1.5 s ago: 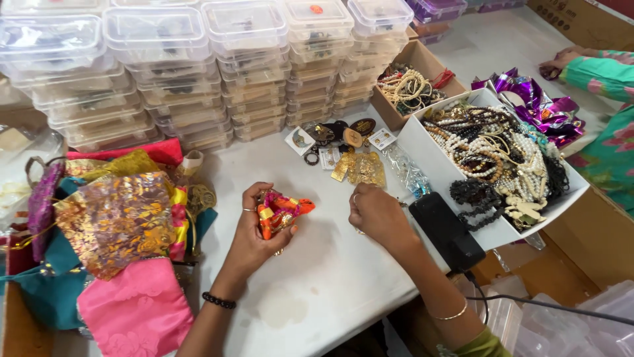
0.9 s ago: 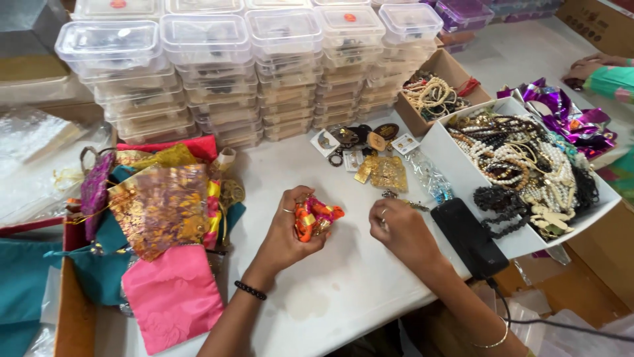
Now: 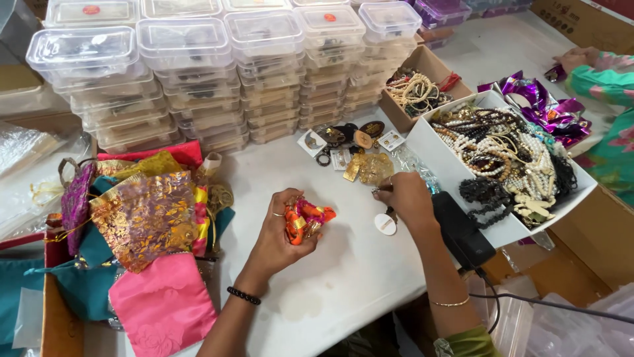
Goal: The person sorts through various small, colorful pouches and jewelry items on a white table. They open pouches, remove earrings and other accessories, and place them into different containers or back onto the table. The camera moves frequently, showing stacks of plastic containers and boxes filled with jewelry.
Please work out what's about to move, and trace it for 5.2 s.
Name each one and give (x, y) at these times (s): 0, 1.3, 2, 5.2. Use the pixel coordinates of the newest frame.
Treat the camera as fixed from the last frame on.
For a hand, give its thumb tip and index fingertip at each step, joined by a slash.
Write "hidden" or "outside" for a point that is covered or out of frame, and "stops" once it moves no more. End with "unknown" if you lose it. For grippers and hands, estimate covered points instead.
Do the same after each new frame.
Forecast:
orange drawstring pouch with gold lattice: (305, 219) (148, 237) stops
gold floral sheer pouch: (371, 168) (363, 169) (277, 242) hidden
left hand: (320, 234)/(300, 193) (214, 237)/(103, 213) (273, 232)/(275, 225) outside
right hand: (377, 197)/(382, 188) (357, 192)/(372, 175) (309, 205)/(306, 201) unknown

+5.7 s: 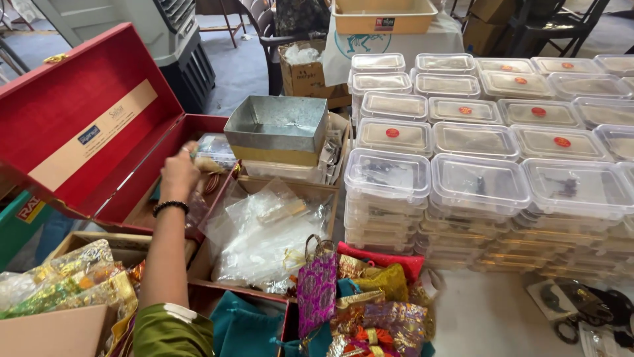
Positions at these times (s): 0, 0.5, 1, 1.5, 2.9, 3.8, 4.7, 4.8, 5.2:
green brocade envelope pouch: (160, 191) (139, 134) (466, 345) outside outside (475, 356) outside outside outside
small teal velvet pouch: hidden (142, 92) (483, 236) (494, 311) stops
purple and gold sheer pouch: hidden (165, 201) outside hidden (528, 347) stops
left hand: (191, 163)/(194, 143) (131, 136)/(118, 108) (454, 268)/(447, 254) outside outside outside outside/(443, 339) outside/(444, 337) outside/(425, 354)

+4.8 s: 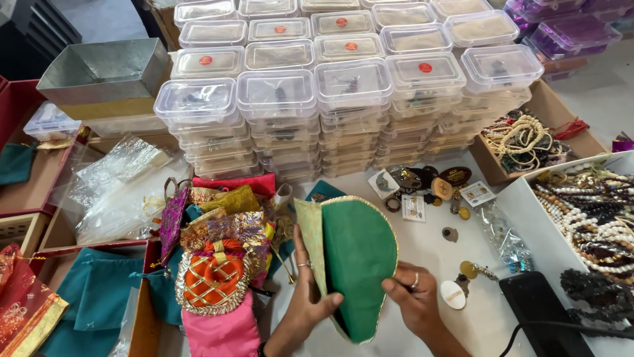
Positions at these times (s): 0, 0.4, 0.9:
green brocade envelope pouch: (347, 263) (331, 261) (349, 262)
left hand: (343, 296)/(294, 227) (341, 294)/(272, 241) (337, 290)/(302, 228)
right hand: (384, 283)/(375, 274) (389, 279)/(398, 273) (397, 278)/(406, 274)

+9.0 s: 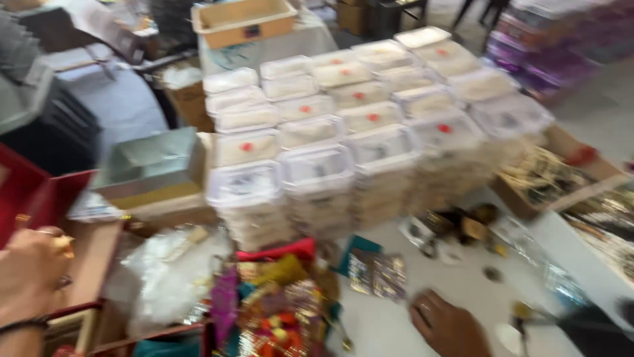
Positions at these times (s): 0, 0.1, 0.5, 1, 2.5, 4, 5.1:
red and gold sheer pouch: (61, 260) (131, 256) (421, 238) (438, 258) stops
plain gold mesh pouch: hidden hidden (412, 244) hidden (396, 285) (411, 322) (366, 321)
right hand: (415, 312)/(416, 304) (419, 314)/(422, 307) (488, 288)/(484, 288) (464, 231)/(452, 234) (407, 331)/(409, 308) (482, 235)/(483, 225) (421, 318)/(423, 312)

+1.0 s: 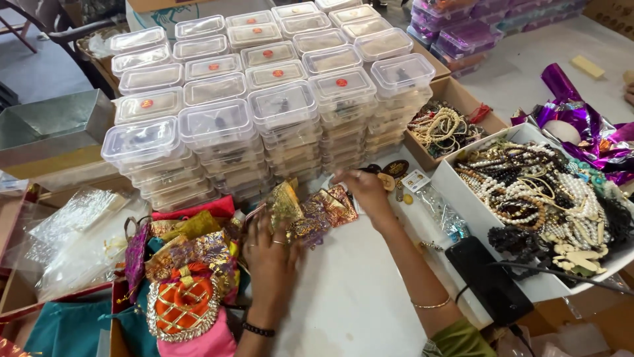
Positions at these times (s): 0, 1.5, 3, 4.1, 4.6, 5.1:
plain gold mesh pouch: hidden (288, 232) (297, 263) (274, 271) (271, 279) (293, 269)
left hand: (297, 241)/(284, 217) (283, 253)/(274, 254) (303, 273)/(279, 235) (291, 270)/(264, 255) (286, 272)/(267, 259) (306, 275)/(280, 242)
right hand: (345, 174)/(338, 179) (287, 264)/(290, 245) (365, 177)/(366, 169) (295, 250)/(299, 246) (335, 197)/(334, 193) (393, 172)/(403, 150)

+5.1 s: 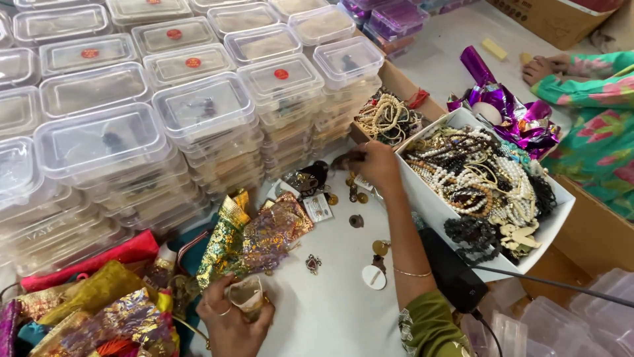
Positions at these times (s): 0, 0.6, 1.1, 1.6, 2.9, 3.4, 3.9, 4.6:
purple and gold sheer pouch: (267, 239) (267, 239) (267, 239) (267, 239) (267, 239) (258, 229) (257, 241) (231, 258)
plain gold mesh pouch: (247, 297) (249, 293) (250, 298) (253, 301) (83, 346) (114, 354) stops
left hand: (265, 305)/(228, 277) (265, 302)/(232, 274) (265, 299)/(223, 282) (266, 301)/(226, 281) (57, 328)/(1, 317) (263, 280)/(254, 265) (262, 266)/(245, 260) (260, 280)/(255, 265)
right hand: (347, 170)/(354, 144) (349, 184)/(360, 176) (244, 276)/(242, 266) (243, 302)/(233, 292) (311, 198)/(306, 191) (268, 258)/(267, 248) (275, 258)/(275, 247) (342, 222)/(346, 212)

